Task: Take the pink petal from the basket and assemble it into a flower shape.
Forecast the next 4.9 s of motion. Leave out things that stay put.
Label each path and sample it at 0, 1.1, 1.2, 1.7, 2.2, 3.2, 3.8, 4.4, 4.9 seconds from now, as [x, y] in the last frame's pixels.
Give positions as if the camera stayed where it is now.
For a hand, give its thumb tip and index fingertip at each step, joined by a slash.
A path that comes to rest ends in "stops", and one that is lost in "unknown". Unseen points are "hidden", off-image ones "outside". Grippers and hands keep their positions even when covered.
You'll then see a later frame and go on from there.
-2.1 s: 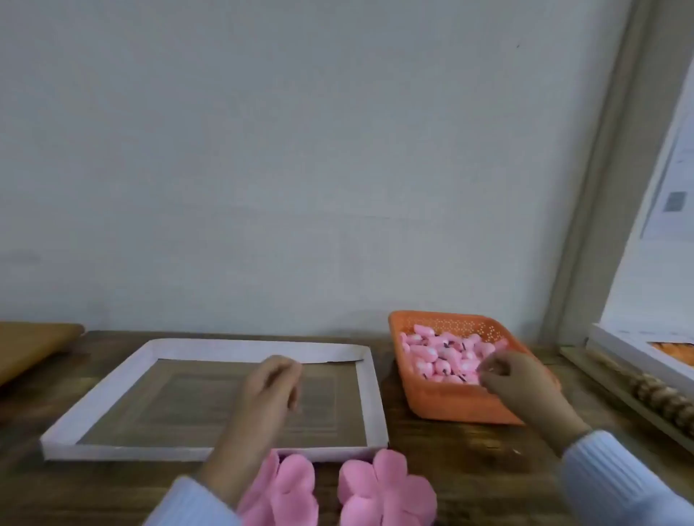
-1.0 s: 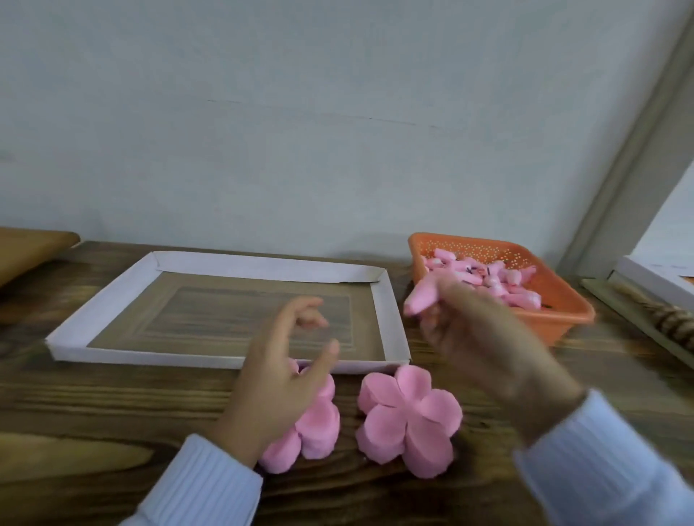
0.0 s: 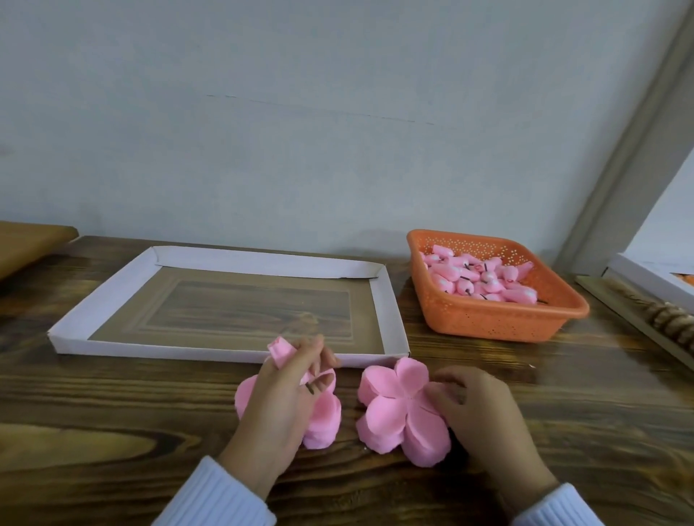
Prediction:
pink foam rose bud: [286, 356] [285, 354] [290, 356] [301, 357] [301, 358] [307, 354] [343, 356] [343, 356] hidden
pink five-lobed petal layer: [406, 401] [409, 402] [410, 399] [410, 400] [407, 400] [389, 359] [378, 343] [368, 338] [357, 383]
left hand: [319, 341]/[335, 355] [313, 338]/[308, 377] [307, 334]/[316, 362] [298, 332]/[315, 356] [301, 331]/[316, 359] [297, 322]/[322, 347] [357, 361]/[353, 345] [357, 353]/[352, 350] [367, 365]/[383, 394]
right hand: [429, 384]/[428, 377] [438, 410]/[442, 406] [442, 400]/[440, 392] [439, 424]/[434, 407] [449, 441]/[434, 406] [407, 353]/[398, 339] [388, 358]/[413, 391] [378, 356]/[375, 345] [377, 355]/[371, 349]

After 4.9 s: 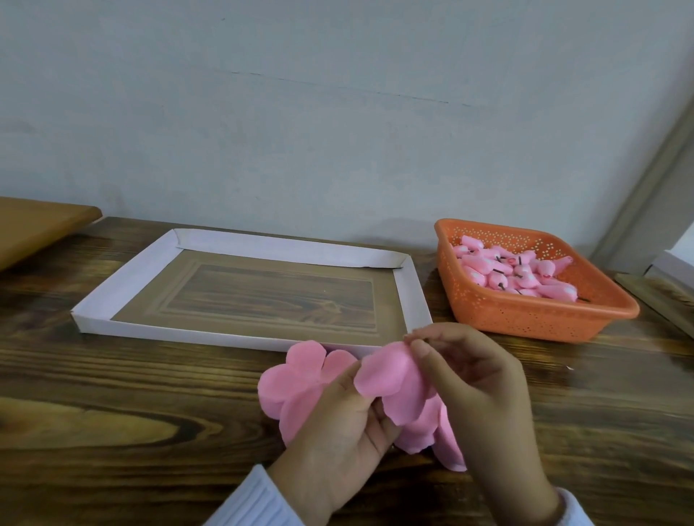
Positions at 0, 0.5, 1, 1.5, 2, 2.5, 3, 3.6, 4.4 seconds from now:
pink foam rose bud: hidden hidden hidden hidden [328, 358] [221, 337] [234, 343] [240, 344] [247, 338]
pink five-lobed petal layer: [395, 380] [398, 404] [396, 371] [393, 367] [327, 361] [224, 338] [237, 344] [243, 345] [250, 339]
pink five-lobed petal layer: [307, 386] [307, 386] [307, 386] [307, 386] [307, 386] [307, 386] [307, 386] [313, 390] [336, 368]
left hand: [400, 360]/[418, 392] [423, 411]/[404, 305] [416, 395]/[433, 371] [401, 391]/[425, 377] [386, 370]/[385, 366] [225, 295]/[238, 310] [245, 298]/[251, 321] [252, 303]/[259, 324] [255, 295]/[264, 320]
right hand: [412, 349]/[409, 343] [383, 387]/[376, 381] [424, 355]/[412, 356] [399, 381]/[395, 350] [334, 360]/[313, 365] [348, 356]/[346, 353] [340, 356]/[344, 351] [334, 379]/[327, 334] [360, 330]/[359, 348]

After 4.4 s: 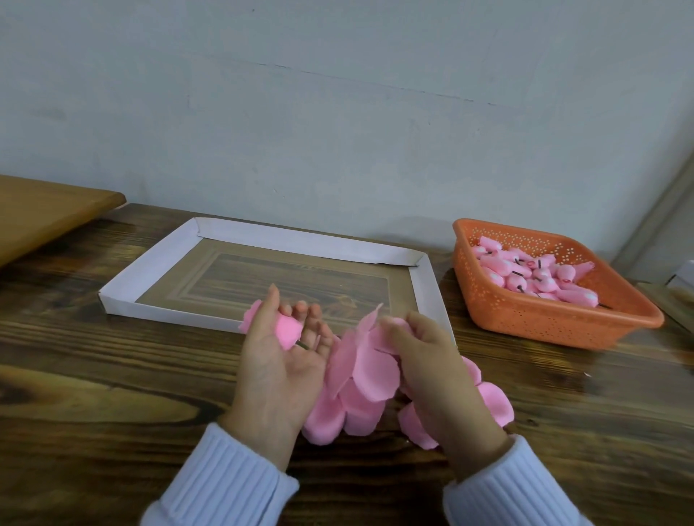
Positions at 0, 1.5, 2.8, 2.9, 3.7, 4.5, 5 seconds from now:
pink foam rose bud: [271, 325] [339, 343] hidden hidden hidden hidden hidden
pink five-lobed petal layer: [274, 326] [343, 345] hidden hidden hidden hidden hidden
pink five-lobed petal layer: [363, 358] [401, 350] [432, 337] [448, 348] [450, 372] hidden hidden
left hand: [280, 284]/[289, 309] [368, 330]/[350, 269] unknown
right hand: [379, 324]/[378, 342] [379, 359]/[368, 353] [405, 321]/[407, 320] [400, 327]/[401, 328] [406, 356]/[423, 372] unknown

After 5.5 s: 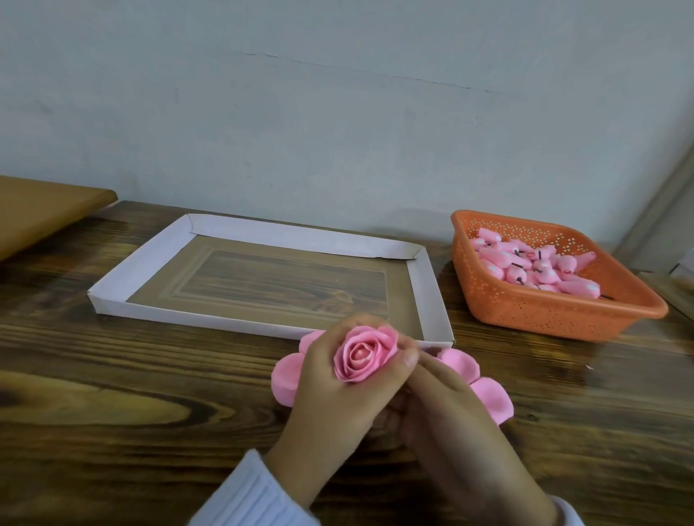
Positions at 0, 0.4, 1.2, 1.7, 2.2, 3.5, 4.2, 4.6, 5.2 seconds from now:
pink foam rose bud: [361, 354] [371, 360] [397, 384] [390, 372] hidden hidden hidden hidden hidden
pink five-lobed petal layer: [363, 354] [372, 359] [400, 384] [391, 376] hidden hidden hidden hidden hidden
pink five-lobed petal layer: [365, 354] [373, 358] [403, 384] [396, 376] hidden hidden hidden hidden hidden
left hand: [412, 372]/[402, 345] [418, 375]/[395, 326] [450, 406]/[432, 321] [454, 408]/[455, 363] unknown
right hand: [379, 353]/[350, 342] [426, 362]/[411, 343] [446, 339]/[392, 344] [433, 344]/[388, 343] unknown

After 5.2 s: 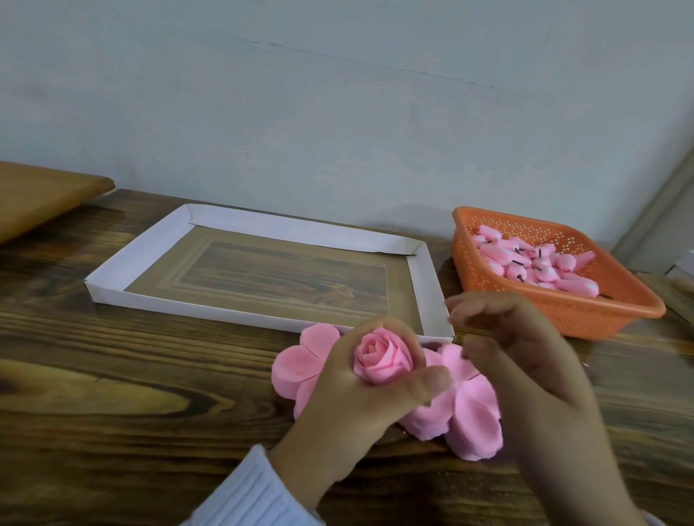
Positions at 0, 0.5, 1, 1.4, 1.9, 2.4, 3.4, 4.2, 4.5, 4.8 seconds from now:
pink foam rose bud: hidden [410, 368] [406, 363] [394, 356] [416, 365] [422, 365] [406, 350] [408, 346] [406, 343] [394, 344]
pink five-lobed petal layer: hidden [413, 377] [409, 372] [396, 362] [419, 372] [424, 372] [409, 356] [413, 356] [411, 353] [398, 350]
pink five-lobed petal layer: hidden [418, 387] [414, 379] [399, 367] [422, 381] [427, 383] [413, 366] [419, 372] [417, 369] [402, 356]

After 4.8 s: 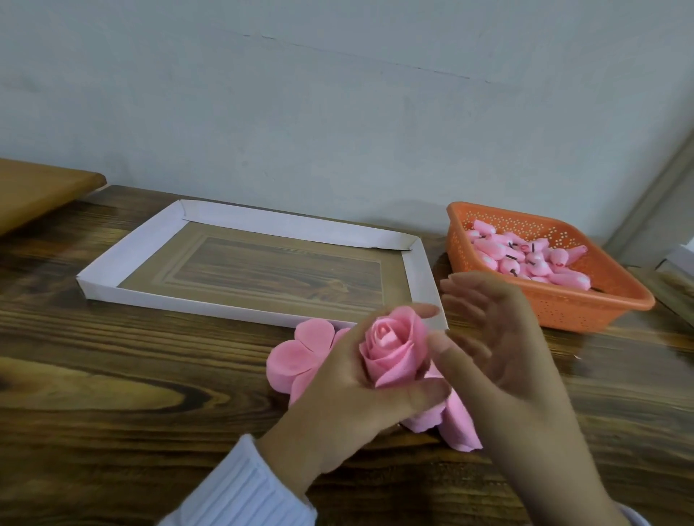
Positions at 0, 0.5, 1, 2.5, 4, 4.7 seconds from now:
pink foam rose bud: [387, 336] [380, 363] [378, 349] [370, 367] [359, 340] [376, 328]
pink five-lobed petal layer: [390, 343] [381, 363] [382, 349] [372, 367] [360, 340] [377, 330]
pink five-lobed petal layer: [395, 348] [384, 364] [386, 349] [376, 367] [361, 341] [378, 331]
left hand: [445, 386]/[445, 314] [440, 368]/[434, 357] [436, 363]/[425, 357] [441, 364]/[426, 373] [433, 347]/[421, 349] [448, 332]/[427, 350]
right hand: [429, 346]/[439, 277] [398, 360]/[373, 332] [378, 359]/[337, 336] [396, 348]/[349, 338] [375, 342]/[335, 329] [385, 344]/[352, 312]

